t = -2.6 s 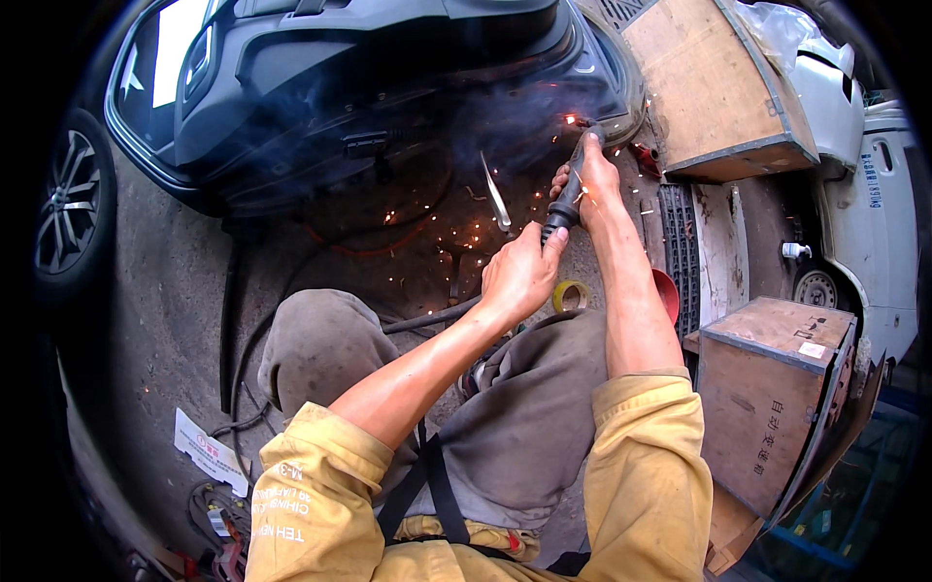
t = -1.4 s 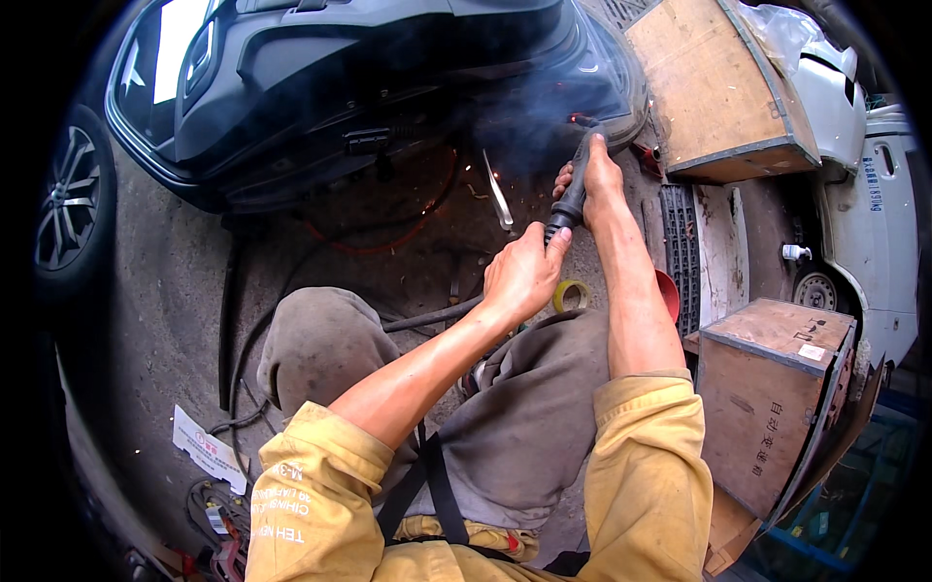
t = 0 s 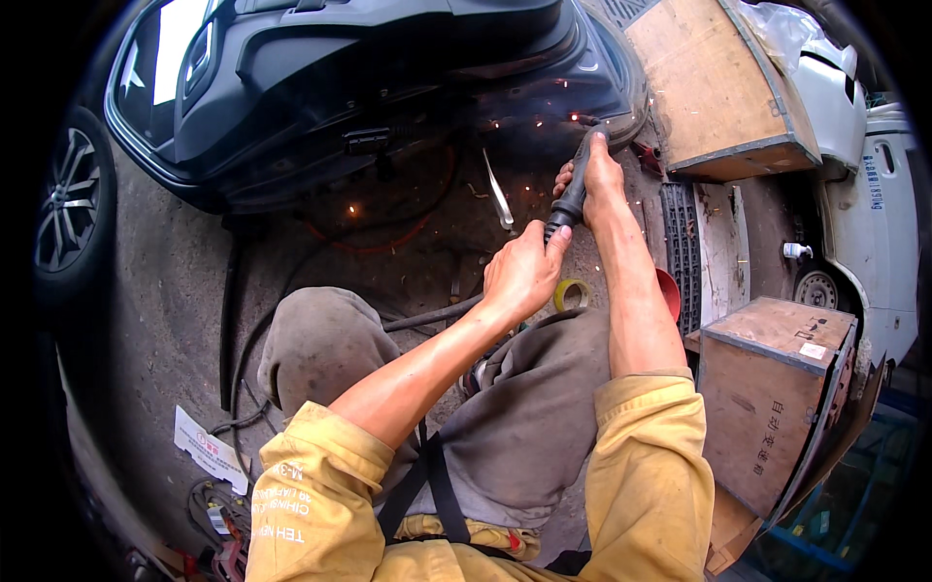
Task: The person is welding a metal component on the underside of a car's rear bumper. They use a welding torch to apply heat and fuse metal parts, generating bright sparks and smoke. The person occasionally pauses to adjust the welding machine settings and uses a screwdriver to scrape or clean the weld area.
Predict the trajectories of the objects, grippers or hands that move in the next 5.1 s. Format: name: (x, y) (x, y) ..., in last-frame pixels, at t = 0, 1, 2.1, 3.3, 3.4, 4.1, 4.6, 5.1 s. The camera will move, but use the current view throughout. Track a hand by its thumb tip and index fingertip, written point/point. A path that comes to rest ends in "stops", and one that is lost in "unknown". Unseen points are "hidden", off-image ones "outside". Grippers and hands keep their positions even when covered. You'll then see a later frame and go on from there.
black welding torch with copper nozzle: (575, 185) (576, 185) (559, 176) (99, 322) (105, 371) (162, 434) (170, 422) (196, 396)
left hand: (568, 230)/(540, 250) (568, 229)/(540, 249) (544, 218)/(522, 229) outside outside (291, 574)/(291, 568) (276, 561)/(276, 557) (242, 573)/(244, 574)
right hand: (603, 133)/(574, 159) (602, 132)/(573, 160) (602, 111)/(572, 133) (108, 362)/(128, 314) (110, 406)/(121, 355) (186, 474)/(166, 422) (188, 451)/(171, 405) (213, 423)/(200, 376)

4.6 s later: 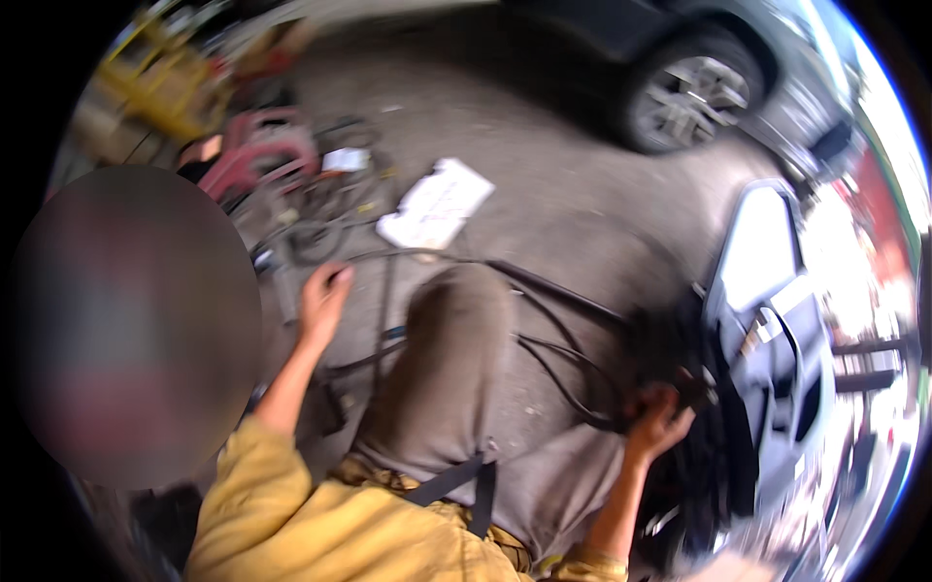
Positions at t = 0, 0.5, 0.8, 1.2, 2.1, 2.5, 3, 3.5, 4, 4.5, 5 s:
black welding torch with copper nozzle: (693, 387) (638, 351) hidden hidden hidden (600, 327) (635, 406) (648, 513) (644, 569) (636, 557) (546, 464)
left hand: (344, 278)/(343, 277) (287, 171)/(283, 172) (265, 152)/(254, 146) (268, 146)/(259, 141) (264, 147)/(256, 143) (236, 136)/(229, 123) (339, 121)/(335, 108) (641, 353)/(661, 343) (616, 560)/(658, 541) (592, 543)/(610, 526) (530, 458)/(533, 438)
right hand: (673, 390)/(682, 370) (609, 353)/(640, 352) (591, 348)/(615, 336) (578, 329)/(601, 319) (590, 341)/(610, 329) (575, 337)/(591, 332) (602, 397)/(630, 394) (626, 495)/(661, 490) (618, 570)/(639, 533) (628, 561)/(648, 529) (551, 460)/(531, 450)

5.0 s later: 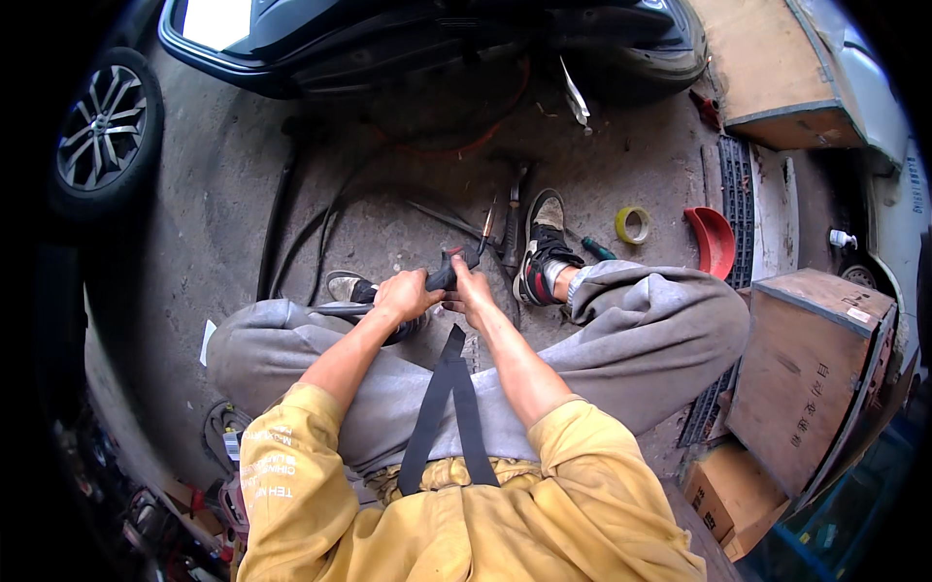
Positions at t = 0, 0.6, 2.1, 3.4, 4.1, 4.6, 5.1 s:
black welding torch with copper nozzle: (460, 262) (469, 210) (417, 200) hidden (412, 191) (484, 147) (638, 163)
screwdriver with green and black handle: (590, 244) (578, 239) (653, 270) (648, 230) (641, 223) (700, 166) (764, 239)
left hand: (440, 296)/(420, 284) (445, 253)/(428, 239) (351, 256)/(339, 245) unknown
right hand: (456, 254)/(444, 275) (590, 244)/(595, 240) (657, 290)/(674, 245) (648, 249)/(659, 222) (644, 242)/(650, 222) (691, 178)/(700, 155) (757, 247)/(758, 249)

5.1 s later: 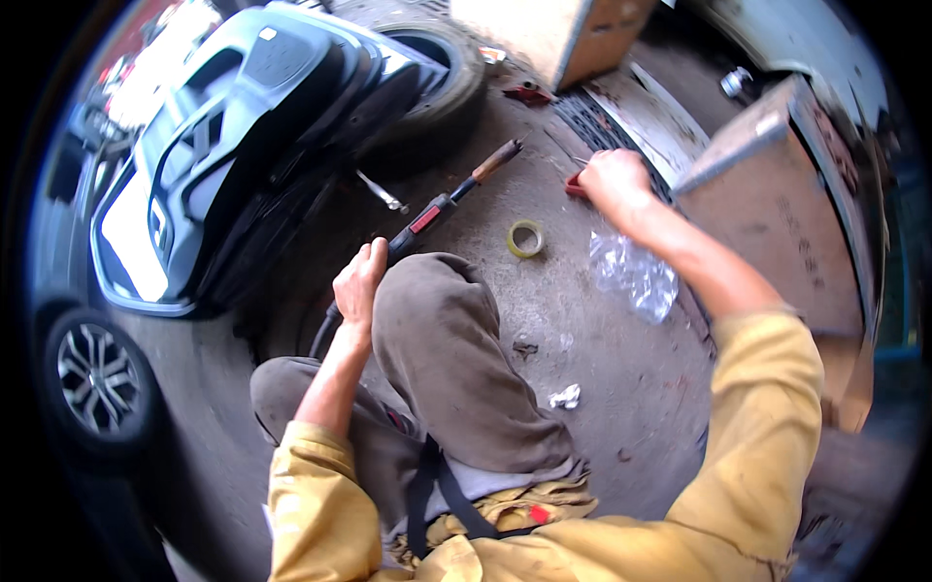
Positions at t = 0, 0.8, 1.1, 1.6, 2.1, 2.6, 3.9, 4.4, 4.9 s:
black welding torch with copper nozzle: (435, 208) (455, 291) (450, 298) (453, 296) (452, 296) (450, 294) (439, 298) (442, 298) (439, 287)
screwdriver with green and black handle: (587, 164) (538, 274) (520, 258) (521, 248) (524, 248) (512, 249) (518, 224) (536, 187) (522, 214)
left hand: (394, 262)/(382, 253) (424, 320)/(422, 311) (420, 323)/(418, 313) (419, 322)/(418, 311) (416, 320)/(417, 308) (416, 318)/(416, 306) (417, 336)/(411, 316) (419, 335)/(412, 317) (414, 322)/(410, 295)
right hand: (599, 174)/(604, 174) (539, 282)/(544, 270) (522, 262)/(524, 252) (524, 249)/(524, 242) (527, 246)/(526, 249) (526, 254)/(516, 247) (522, 226)/(531, 230) (540, 183)/(546, 181) (527, 215)/(530, 214)

